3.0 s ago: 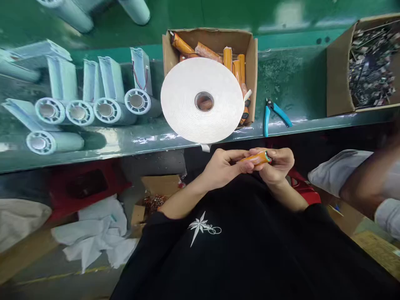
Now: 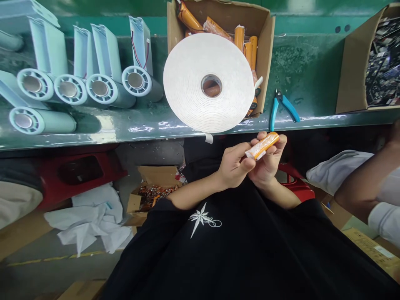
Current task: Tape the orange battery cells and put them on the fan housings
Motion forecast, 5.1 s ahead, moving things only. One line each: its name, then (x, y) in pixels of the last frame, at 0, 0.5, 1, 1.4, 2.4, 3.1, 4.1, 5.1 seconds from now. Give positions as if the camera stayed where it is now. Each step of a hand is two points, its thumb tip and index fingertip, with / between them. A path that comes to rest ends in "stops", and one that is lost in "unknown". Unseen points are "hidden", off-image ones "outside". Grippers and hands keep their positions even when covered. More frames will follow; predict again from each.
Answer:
white tape roll: (209, 83) (209, 83) (209, 83) (209, 83) (219, 106) (258, 108) (247, 19) (247, 19)
orange battery cell: (262, 146) (263, 149) (281, 140) (261, 146) (294, 125) (337, 116) hidden hidden
light blue fan housing: outside outside outside outside outside outside (289, 1) (293, 1)
left hand: (250, 163)/(251, 165) (252, 161)/(254, 170) (242, 177)/(245, 169) (255, 158)/(250, 149) (183, 131)/(225, 119) (230, 144)/(249, 124) (271, 11)/(272, 11) outside
right hand: (269, 148)/(270, 141) (273, 146)/(269, 140) (283, 142)/(284, 125) (260, 155)/(267, 133) (283, 132)/(285, 101) (315, 117)/(321, 93) outside (297, 18)/(295, 5)

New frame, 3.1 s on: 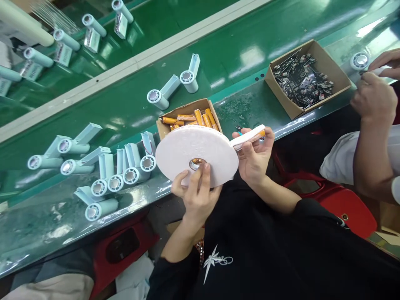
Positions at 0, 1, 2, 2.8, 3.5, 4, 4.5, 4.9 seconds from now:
white tape roll: (197, 157) (169, 132) (169, 132) (130, 158) (51, 222) (129, 179) (154, 170) (160, 168)
orange battery cell: (251, 137) (244, 13) hidden (211, 61) stops
orange battery cell: hidden hidden hidden hidden hidden (151, 147) (119, 164) (142, 154)
light blue fan housing: (190, 77) (217, 76) (220, 79) (197, 60) stops
left hand: (213, 177)/(205, 163) (213, 88)/(214, 87) (225, 62)/(228, 60) (175, 173)/(144, 162) (150, 197)/(109, 195) (173, 185)/(145, 177) (180, 184)/(169, 170) (181, 185)/(178, 168)
right hand: (243, 142)/(252, 121) (248, 60)/(256, 26) (229, 83)/(225, 78) (194, 172)/(197, 164) (202, 187)/(206, 181) (181, 143)/(181, 129) (191, 161)/(195, 141) (209, 170)/(215, 159)

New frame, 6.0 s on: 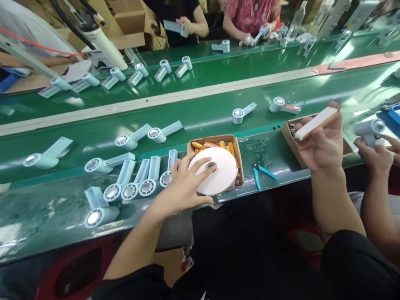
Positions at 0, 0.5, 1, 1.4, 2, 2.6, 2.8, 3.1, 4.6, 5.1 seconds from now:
white tape roll: (213, 170) (211, 164) (211, 164) (211, 164) (211, 164) (212, 168) (212, 169) (184, 161) (186, 178) (195, 177)
orange battery cell: (319, 124) (323, 110) (252, 118) (252, 122) (251, 121) (249, 118) stops
orange battery cell: hidden hidden hidden hidden hidden hidden hidden hidden (229, 180) (237, 188)
light blue fan housing: (242, 113) (254, 114) (245, 126) (243, 126) (252, 121) (268, 112) stops
left hand: (214, 193)/(219, 166) (246, 121)/(247, 120) (241, 125)/(241, 126) (245, 118)/(247, 118) (248, 109)/(249, 108) (199, 191)/(209, 175) (207, 193)/(216, 170) (201, 191)/(195, 166) (192, 199)/(189, 187) (198, 199)/(199, 186)
right hand: (319, 125)/(333, 104) (313, 120)/(339, 95) (248, 121)/(249, 115) (249, 125)/(249, 122) (249, 116)/(249, 117) (246, 158)/(243, 160) (229, 160)/(232, 161) (236, 177)/(235, 173) (231, 177)/(235, 170) (243, 183)/(242, 165)

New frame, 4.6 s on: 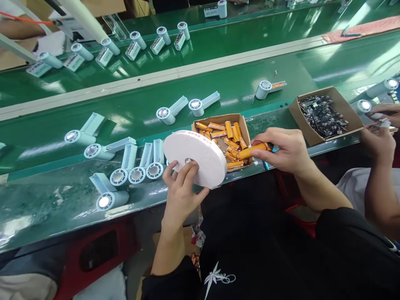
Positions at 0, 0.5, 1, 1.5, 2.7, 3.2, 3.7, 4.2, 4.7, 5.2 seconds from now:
white tape roll: (195, 159) (204, 158) (212, 154) (211, 148) (212, 152) (212, 152) (212, 152) (192, 150) (163, 165) (187, 164)
orange battery cell: (252, 151) (272, 156) (270, 155) (273, 153) (253, 80) (238, 96) (249, 92) (252, 89) stops
light blue fan housing: (201, 104) (201, 104) (201, 104) (201, 104) (233, 104) (233, 104) (238, 95) (244, 96) stops
left hand: (202, 180)/(200, 167) (208, 180)/(209, 166) (208, 177)/(219, 160) (209, 171)/(220, 155) (224, 111)/(226, 110) (233, 96)/(235, 95) (236, 103)/(234, 93) (212, 175)/(196, 153) (188, 185)/(167, 173) (196, 187)/(189, 172)
right hand: (246, 153)/(249, 146) (260, 158)/(258, 140) (276, 139)/(264, 140) (251, 160)/(251, 157) (250, 93)/(256, 75) (238, 106)/(235, 99) (252, 96)/(245, 93) (238, 159)/(229, 151) (227, 143)/(218, 146) (233, 128)/(227, 127)

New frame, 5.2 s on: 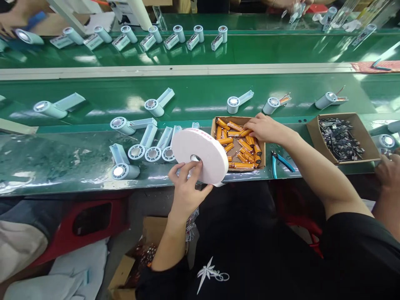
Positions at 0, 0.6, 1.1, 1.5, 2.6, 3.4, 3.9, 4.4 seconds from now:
white tape roll: (199, 156) (215, 153) (221, 156) (233, 158) (233, 159) (233, 159) (206, 146) (196, 145)
orange battery cell: (246, 132) (253, 154) (271, 147) (323, 125) (263, 108) (271, 100) stops
light blue fan housing: (237, 103) (237, 103) (237, 103) (237, 103) (258, 112) (262, 104) stops
left hand: (205, 178)/(203, 162) (214, 175)/(224, 157) (238, 183)/(235, 164) (254, 140)/(250, 136) (258, 103)/(258, 103) (240, 164)/(248, 146) (220, 175)/(207, 149) (210, 171)/(196, 149)
right hand: (249, 132)/(244, 130) (252, 163)/(248, 144) (273, 143)/(270, 129) (318, 121)/(332, 97) (263, 111)/(262, 102) (297, 131)/(289, 126) (250, 201)/(246, 196) (245, 136)/(250, 130)

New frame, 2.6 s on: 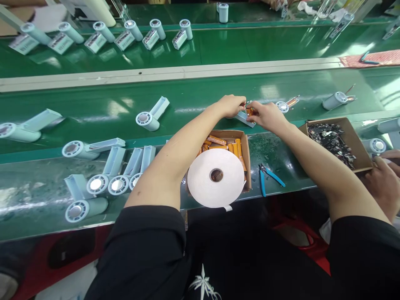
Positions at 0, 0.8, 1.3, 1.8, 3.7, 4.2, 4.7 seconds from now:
white tape roll: (216, 177) (216, 177) (181, 170) (170, 168) (214, 168) stops
orange battery cell: (250, 112) (258, 103) stops
orange battery cell: hidden hidden hidden (232, 147) (293, 168) (311, 176) (283, 141)
light blue fan housing: (244, 118) (248, 108) stops
light blue fan housing: (151, 116) (151, 116) (151, 116) (151, 116) (151, 116) (206, 116) (216, 117)
left hand: (242, 110)/(243, 108) (222, 188)/(231, 165) (198, 205)/(172, 188) (188, 197)/(164, 181) unknown
right hand: (248, 118)/(246, 108) (283, 146)/(276, 139) (224, 261)/(225, 238) (228, 151)/(234, 142) (293, 172)/(294, 152) (307, 180)/(321, 168) (282, 148)/(281, 119)

